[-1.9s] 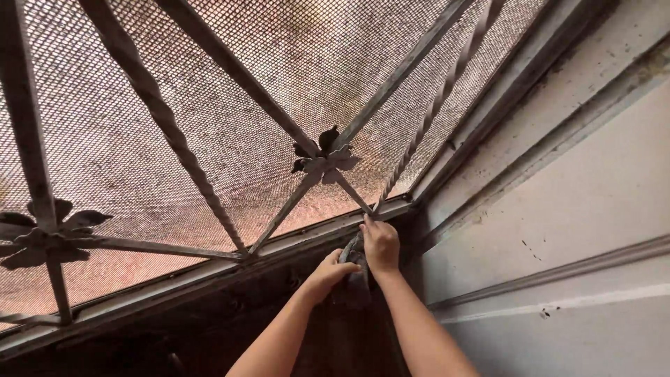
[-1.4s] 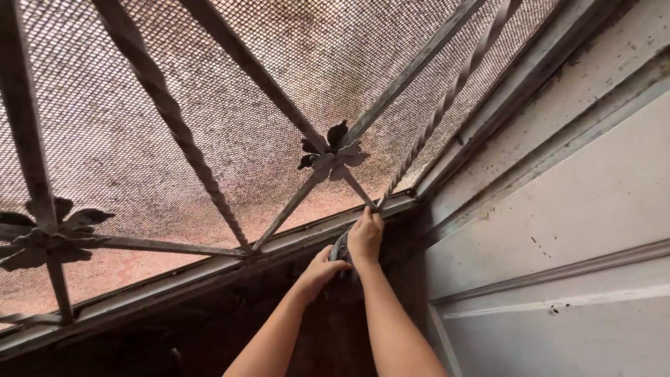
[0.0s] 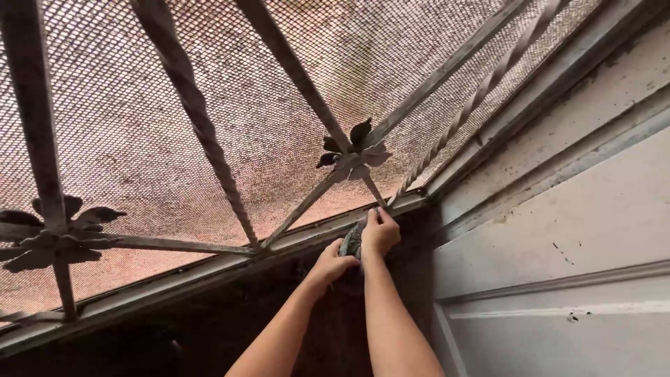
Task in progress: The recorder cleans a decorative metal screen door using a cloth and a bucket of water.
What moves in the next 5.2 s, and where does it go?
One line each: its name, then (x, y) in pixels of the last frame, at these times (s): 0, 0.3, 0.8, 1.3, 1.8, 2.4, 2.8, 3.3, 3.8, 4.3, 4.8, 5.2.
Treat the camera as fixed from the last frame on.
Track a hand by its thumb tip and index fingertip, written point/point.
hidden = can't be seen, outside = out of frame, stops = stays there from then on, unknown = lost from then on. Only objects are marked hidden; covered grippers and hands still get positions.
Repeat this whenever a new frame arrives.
dark gray cloth: (352, 244) (350, 246) (351, 264) (357, 259) (355, 256) (332, 262) (334, 263) (350, 258) (339, 267) (320, 277) (316, 286) (310, 288)
left hand: (357, 260)/(357, 246) (355, 263)/(356, 248) (350, 271)/(352, 257) (359, 267)/(361, 252) (359, 267)/(360, 248) (328, 277)/(331, 261) (330, 275)/(329, 255) (348, 271)/(348, 255) (340, 278)/(340, 269) (317, 292)/(319, 278) (306, 306)/(308, 289) (308, 305)/(308, 289)
right hand: (372, 208)/(381, 208) (371, 211)/(380, 204) (369, 219)/(372, 212) (380, 211)/(381, 212) (377, 214)/(379, 212) (349, 223)/(350, 226) (353, 222)/(355, 225) (360, 220)/(362, 222) (344, 225)/(347, 227) (333, 231)/(336, 233) (329, 247)/(332, 244) (317, 250)/(317, 240)

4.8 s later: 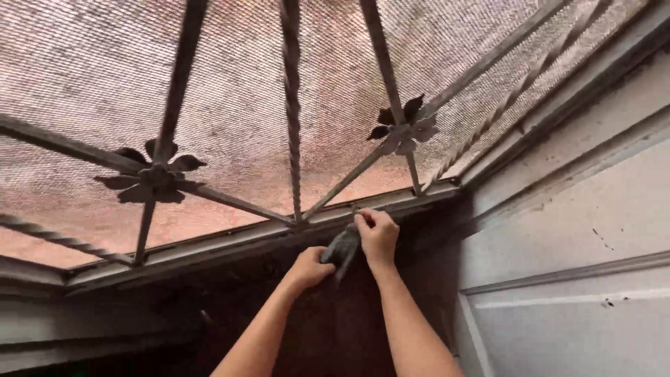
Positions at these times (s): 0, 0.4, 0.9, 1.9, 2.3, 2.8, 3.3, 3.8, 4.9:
dark gray cloth: (342, 249) (337, 251) (335, 242) (328, 237) (325, 237) (314, 249) (309, 241) (289, 272) (324, 279)
left hand: (332, 268)/(334, 255) (334, 267)/(334, 254) (328, 260)/(330, 247) (320, 256)/(321, 242) (315, 255)/(316, 240) (314, 262)/(315, 249) (299, 260)/(297, 249) (277, 290)/(278, 279) (295, 254)/(299, 237)
right hand: (358, 214)/(360, 211) (346, 215)/(347, 207) (347, 207)/(355, 208) (350, 202)/(353, 201) (347, 202)/(350, 204) (329, 208)/(333, 206) (334, 207)/(341, 209) (312, 240)/(323, 239) (363, 269)/(352, 258)

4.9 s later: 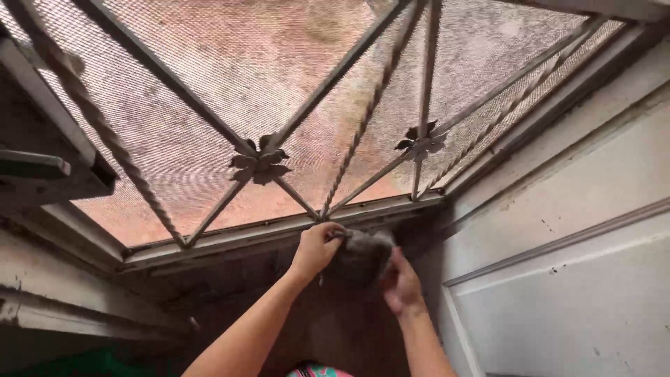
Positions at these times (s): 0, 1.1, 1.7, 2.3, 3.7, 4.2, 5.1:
dark gray cloth: (360, 256) (374, 179) (379, 177) (338, 219) (336, 220) (373, 185) (327, 228)
left hand: (339, 235)/(340, 223) (342, 208)/(348, 189) (325, 210)/(331, 193) (313, 216)/(320, 194) (303, 199)/(301, 198) stops
right hand: (391, 247)/(381, 240) (388, 162)/(390, 176) (395, 158)/(398, 167) (346, 212)/(352, 211) (349, 209)/(358, 199) (396, 157)/(404, 162) (335, 216)/(340, 216)

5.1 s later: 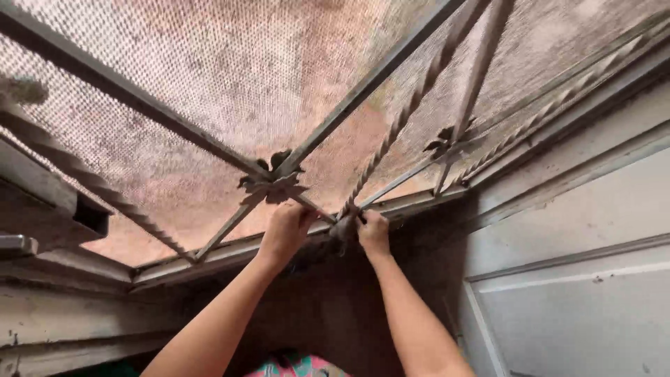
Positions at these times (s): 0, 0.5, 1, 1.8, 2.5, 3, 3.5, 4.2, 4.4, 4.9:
dark gray cloth: (347, 228) (436, 200) (458, 72) (465, 135) (440, 150) (439, 153) (439, 148) (451, 105) (429, 156) (444, 87)
left hand: (320, 210)/(317, 207) (333, 214)/(319, 228) (396, 156)/(388, 152) (397, 128)/(391, 128) (394, 131)/(388, 131) (397, 127)/(393, 127) (397, 129)/(393, 132) (394, 123)/(393, 128) (393, 122)/(391, 128) (391, 122)/(386, 132)
right hand: (355, 215)/(360, 215) (472, 200)/(472, 191) (487, 10)/(506, 2) (498, 96)/(502, 98) (465, 109)/(467, 123) (465, 113)/(469, 115) (464, 113)/(466, 128) (496, 27)/(493, 37) (465, 103)/(469, 104) outside/(502, 5)

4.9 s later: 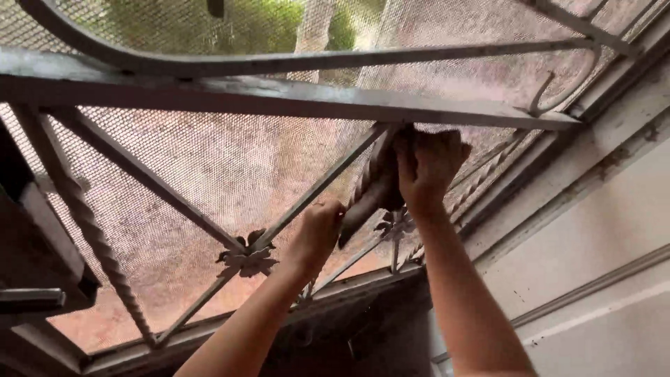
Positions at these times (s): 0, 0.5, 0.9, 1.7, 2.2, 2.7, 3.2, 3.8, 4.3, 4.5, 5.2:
dark gray cloth: (379, 188) (393, 228) (362, 182) (356, 193) (356, 204) (322, 274) (318, 276) (314, 298) (266, 276) (292, 291) (271, 284)
left hand: (348, 212)/(344, 219) (347, 220)/(343, 219) (345, 212)/(331, 195) (347, 221)/(350, 197) (343, 215)/(344, 201) (320, 290)/(318, 289) (315, 278)/(312, 277) (310, 321)/(309, 314) (262, 300)/(256, 288) (283, 310)/(281, 302) (262, 300)/(257, 289)
right hand: (398, 136)/(406, 144) (412, 208)/(414, 200) (387, 145)/(389, 149) (366, 192)/(368, 191) (362, 189)/(365, 191) (327, 266)/(326, 262) (327, 264)/(327, 261) (322, 296)/(324, 291) (273, 281)/(275, 273) (294, 294)/(295, 287) (281, 287)/(281, 273)

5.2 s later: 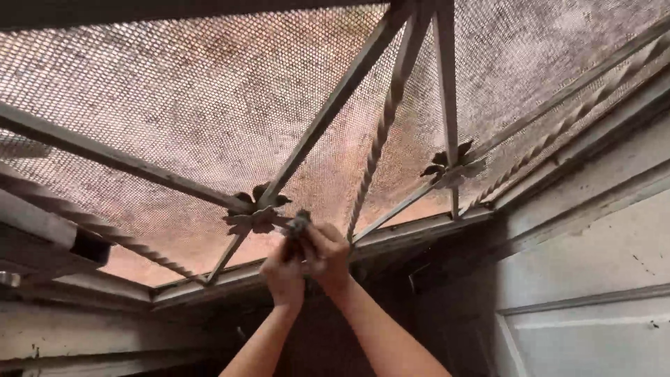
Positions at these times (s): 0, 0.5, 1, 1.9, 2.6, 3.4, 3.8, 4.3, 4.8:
dark gray cloth: (296, 230) (335, 241) (315, 251) (371, 41) (289, 178) (396, 30) (297, 168) (177, 215) outside
left hand: (292, 244)/(287, 233) (333, 253)/(331, 247) (304, 245)/(301, 239) (338, 63)/(331, 30) (266, 194)/(261, 170) (368, 59)/(364, 46) (278, 195)/(273, 186) (133, 215)/(117, 216) outside
right hand: (302, 236)/(300, 221) (342, 246)/(341, 237) (328, 245)/(329, 227) (401, 39)/(402, 21) (306, 175)/(308, 178) (400, 38)/(400, 63) (307, 173)/(304, 175) (196, 162)/(196, 142) outside

